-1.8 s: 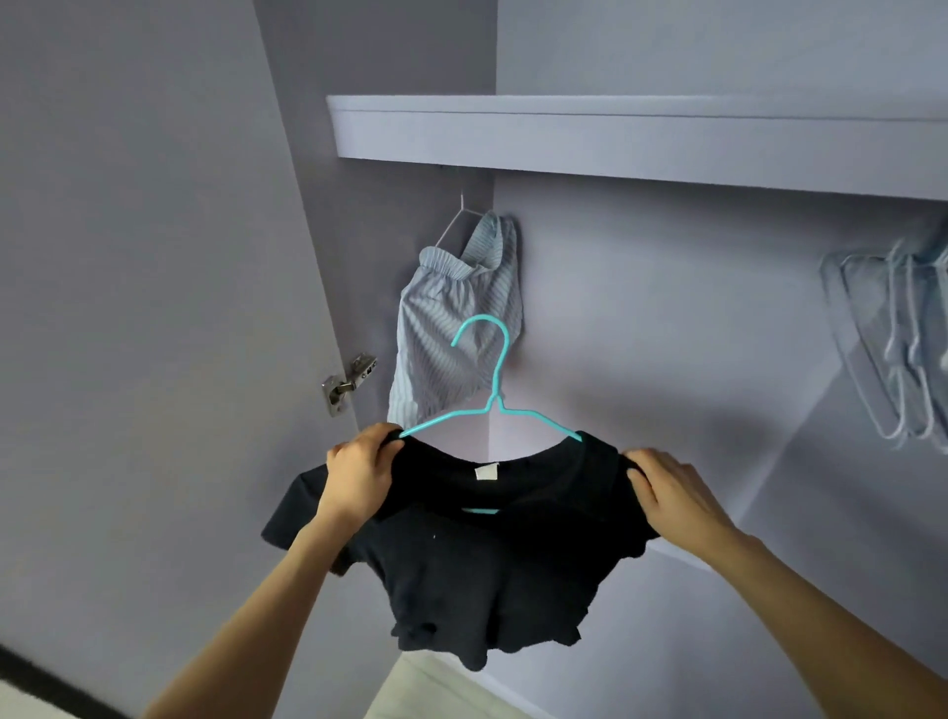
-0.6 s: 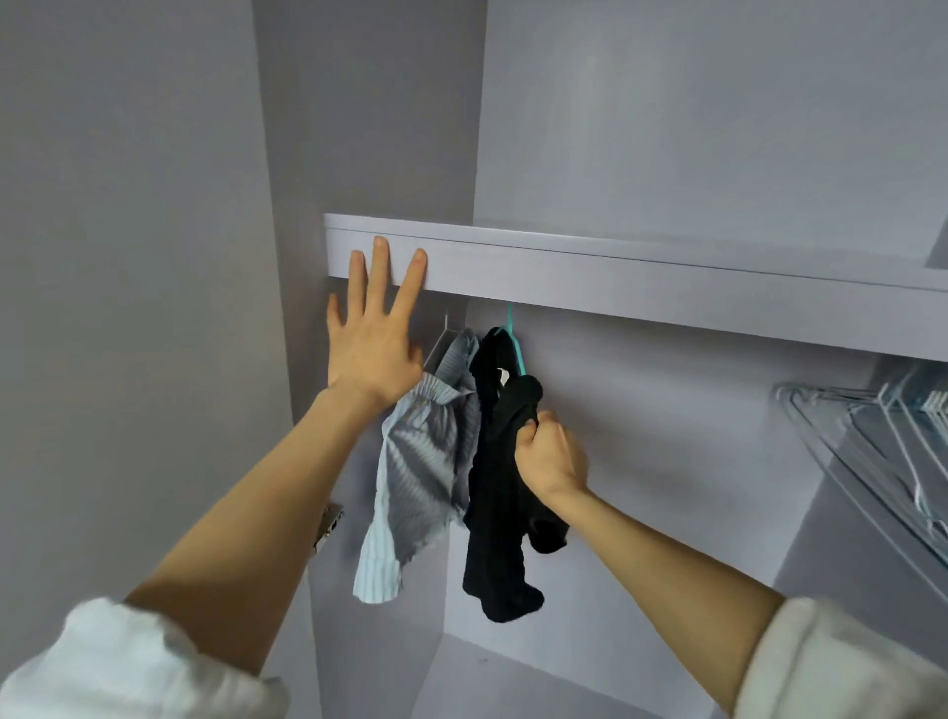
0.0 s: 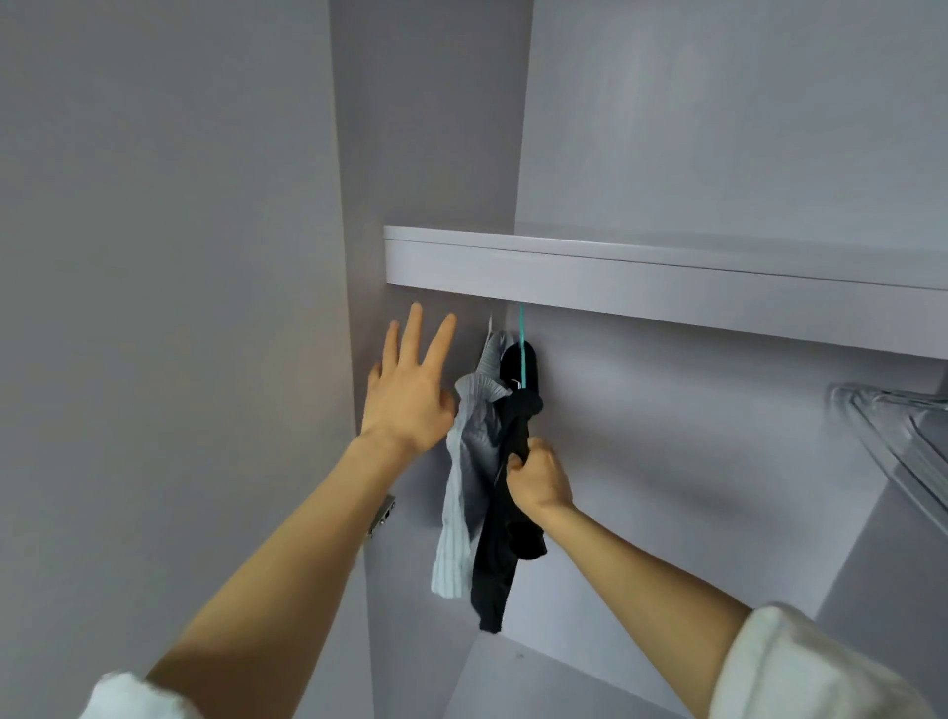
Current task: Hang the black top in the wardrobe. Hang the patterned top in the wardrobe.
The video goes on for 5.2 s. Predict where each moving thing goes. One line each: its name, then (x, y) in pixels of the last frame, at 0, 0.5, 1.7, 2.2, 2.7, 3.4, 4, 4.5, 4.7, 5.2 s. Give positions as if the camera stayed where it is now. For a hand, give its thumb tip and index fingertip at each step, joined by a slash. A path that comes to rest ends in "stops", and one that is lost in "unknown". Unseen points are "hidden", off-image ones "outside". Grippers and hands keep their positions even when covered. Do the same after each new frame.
black top: (507, 497) (512, 461) stops
cream and blue patterned top: hidden hidden hidden hidden hidden hidden outside outside (795, 705) (760, 640)
left hand: (442, 384)/(444, 308) outside/(326, 684) unknown
right hand: (517, 455)/(523, 448) outside unknown

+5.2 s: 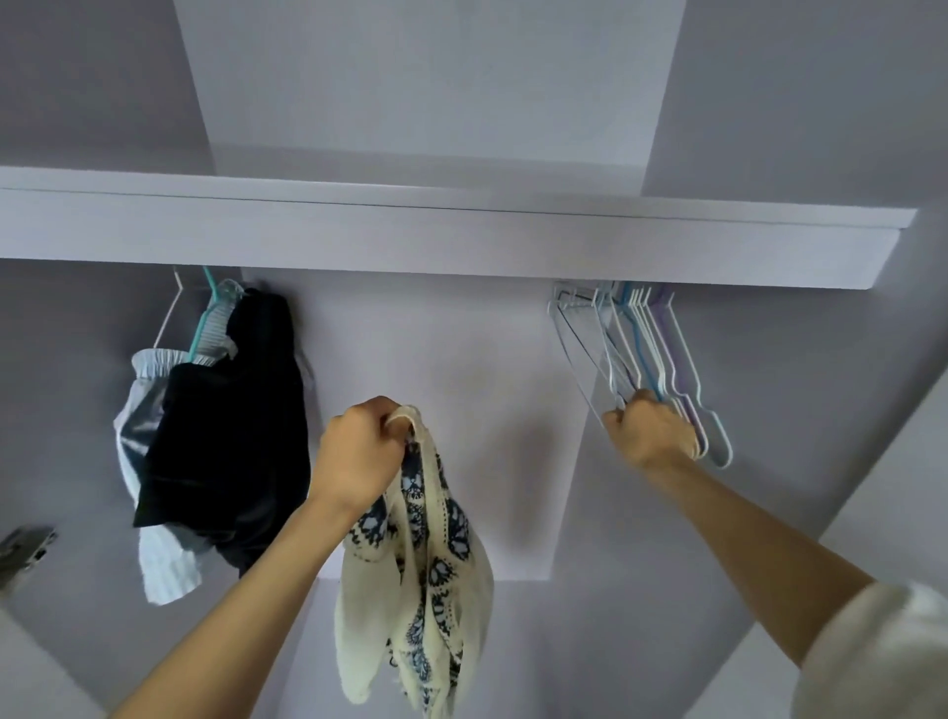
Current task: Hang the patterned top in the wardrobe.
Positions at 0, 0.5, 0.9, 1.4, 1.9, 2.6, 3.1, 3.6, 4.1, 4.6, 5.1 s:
cream and blue patterned top: (418, 556) (433, 598) (432, 617) (377, 671) outside (294, 706) outside (353, 654) (356, 659) (318, 708) (294, 688)
white wire hanger: (619, 353) (602, 359) (524, 411) (441, 476) (409, 498) (481, 638) (397, 665) (447, 558) (405, 558) (363, 604) (316, 573)
left hand: (390, 413)/(404, 428) (397, 449)/(410, 469) (377, 464)/(383, 491) (356, 501)/(346, 538) (295, 568)/(314, 554) (274, 597)/(317, 549) (244, 597)/(277, 576) (160, 630)/(186, 562) (274, 586)/(244, 563) (194, 637)/(240, 592) (101, 679)/(158, 632)
right hand: (623, 408)/(640, 411) (629, 406)/(628, 381) (595, 480)/(573, 454) (490, 542)/(519, 562) (453, 514)/(454, 502) (415, 534)/(420, 565) (396, 530)/(414, 571) (457, 470)/(457, 487) (419, 480)/(410, 505) (414, 542)/(419, 542) (448, 502)/(455, 485)

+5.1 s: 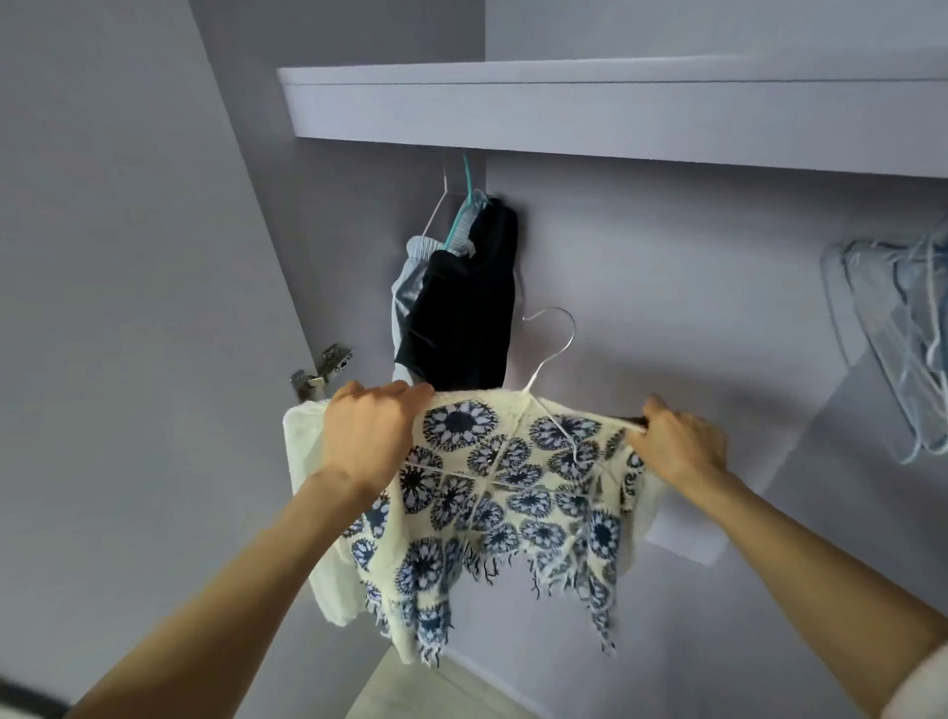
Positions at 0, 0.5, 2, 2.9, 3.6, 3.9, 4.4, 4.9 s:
cream and blue patterned top: (481, 504) (484, 505) (518, 520) (593, 550) (499, 366) (477, 331) (479, 357) (472, 344)
white wire hanger: (511, 430) (500, 423) (526, 417) (591, 435) (514, 250) (480, 223) (463, 213) (483, 213)
left hand: (376, 437)/(409, 422) (384, 418)/(403, 427) (464, 400)/(464, 406) (454, 367)/(460, 350) (428, 306)/(429, 293) (428, 308)/(432, 297) (431, 321)/(435, 302) (346, 469)/(336, 445)
right hand: (635, 418)/(646, 406) (648, 430)/(634, 418) (596, 412)/(587, 403) (705, 436)/(705, 461) (572, 331)/(579, 343) (539, 289)/(547, 300) (490, 309)/(506, 303) (415, 480)/(407, 471)

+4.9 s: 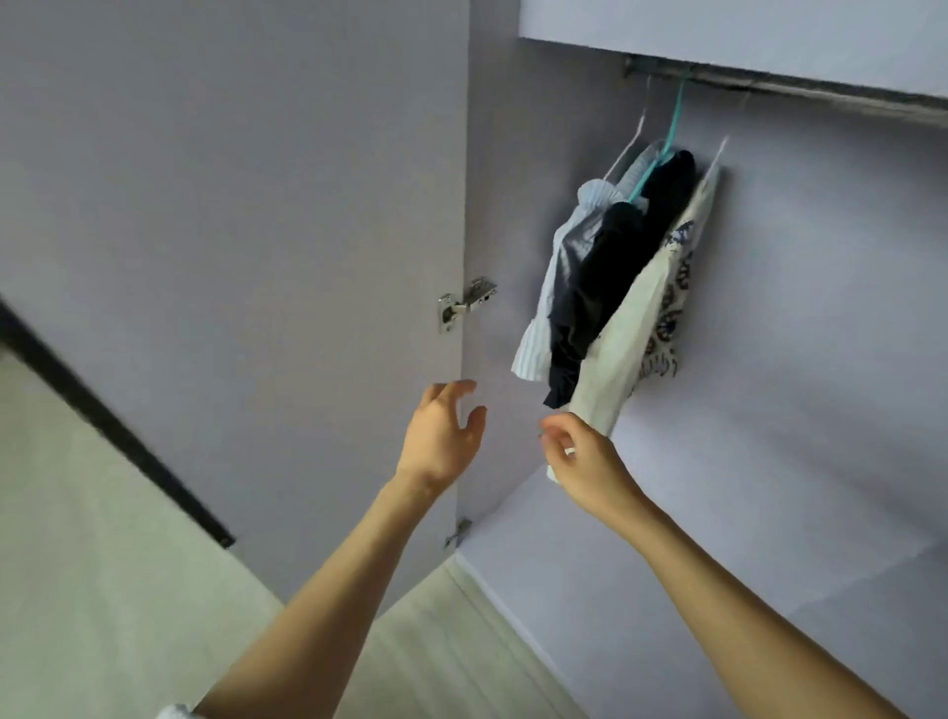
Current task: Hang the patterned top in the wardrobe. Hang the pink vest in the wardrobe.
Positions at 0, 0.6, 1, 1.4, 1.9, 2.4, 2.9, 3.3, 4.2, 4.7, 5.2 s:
pink vest: hidden hidden hidden hidden hidden hidden outside outside (515, 529) (680, 586) (778, 632)
left hand: (480, 405)/(472, 378) outside unknown
right hand: (545, 437)/(536, 425) outside unknown

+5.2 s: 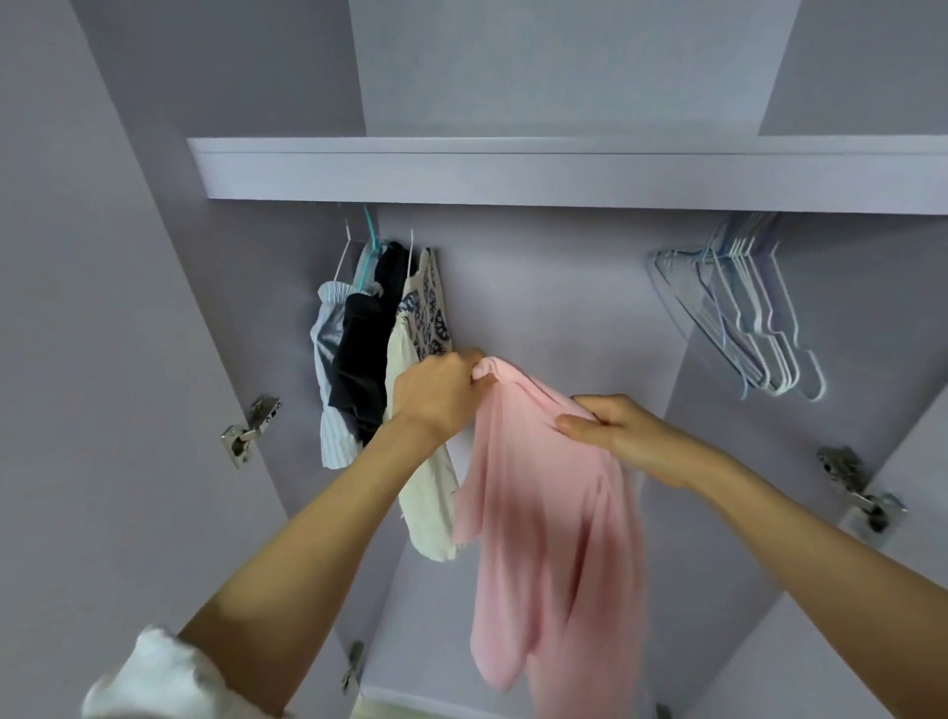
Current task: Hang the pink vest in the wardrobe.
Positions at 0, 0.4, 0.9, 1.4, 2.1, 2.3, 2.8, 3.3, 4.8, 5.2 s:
pink vest: (555, 534) (550, 513) (545, 461) (611, 447) (546, 515) (514, 530) (462, 585) (441, 608) (434, 562) (424, 581)
light blue hanger: hidden (727, 309) (725, 290) (702, 305) (635, 432) (639, 464) (546, 437) (510, 434) (486, 416) (460, 428)
left hand: (479, 369)/(472, 374) (519, 349)/(506, 367) (542, 353)/(551, 342) (564, 329)/(554, 336) (505, 398)/(511, 404) (477, 413)/(490, 420) (423, 443)/(442, 443) (402, 453)/(425, 454) (334, 442)/(357, 438) (338, 466)/(352, 454)
right hand: (552, 419)/(560, 434) (575, 440)/(558, 439) (728, 356)/(734, 349) (710, 330)/(695, 333) (612, 415)/(614, 414) (608, 424)/(591, 438) (590, 438)/(594, 446) (523, 442)/(521, 441) (500, 352)/(491, 363) (468, 368)/(461, 384)

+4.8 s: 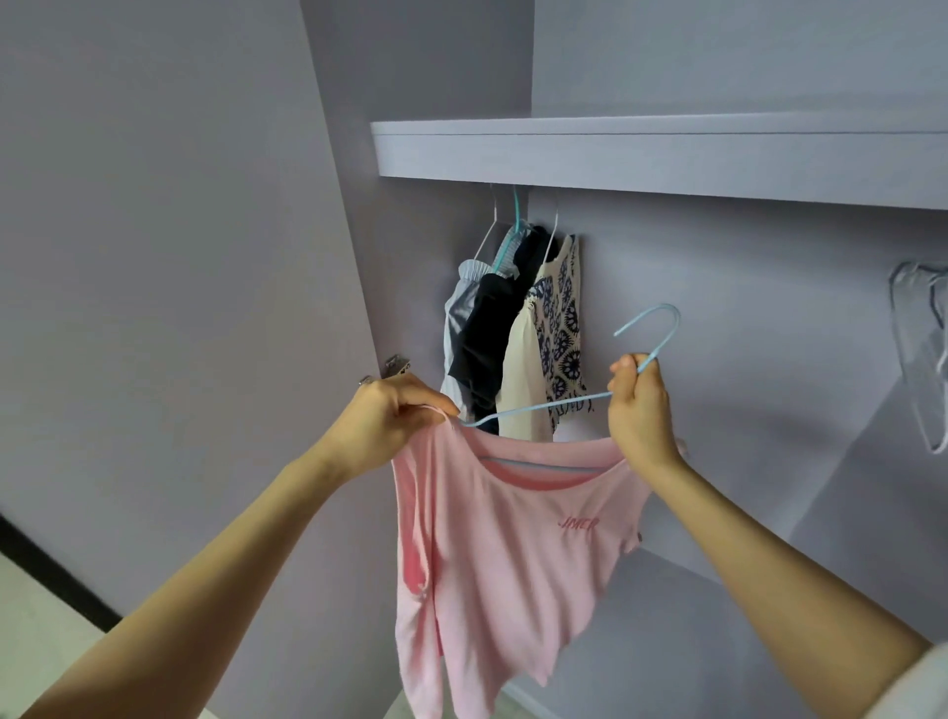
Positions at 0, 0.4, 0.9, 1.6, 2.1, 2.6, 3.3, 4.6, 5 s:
pink vest: (504, 549) (492, 564) (540, 553) (528, 577) (662, 606) (614, 433) (563, 414) hidden hidden
light blue hanger: (585, 420) (556, 427) (538, 419) (528, 425) (679, 422) (632, 294) (585, 273) hidden hidden
left hand: (439, 411)/(459, 412) (439, 434)/(454, 426) (455, 428)/(459, 446) (441, 424)/(449, 432) (495, 413)/(502, 394) (514, 358)/(515, 314) (523, 353)/(530, 316) unknown
right hand: (621, 355)/(609, 366) (582, 366)/(572, 382) (558, 362)/(549, 371) (654, 490)/(694, 505) (762, 492)/(784, 536) (664, 364)/(664, 358) (597, 326)/(600, 318) outside unknown

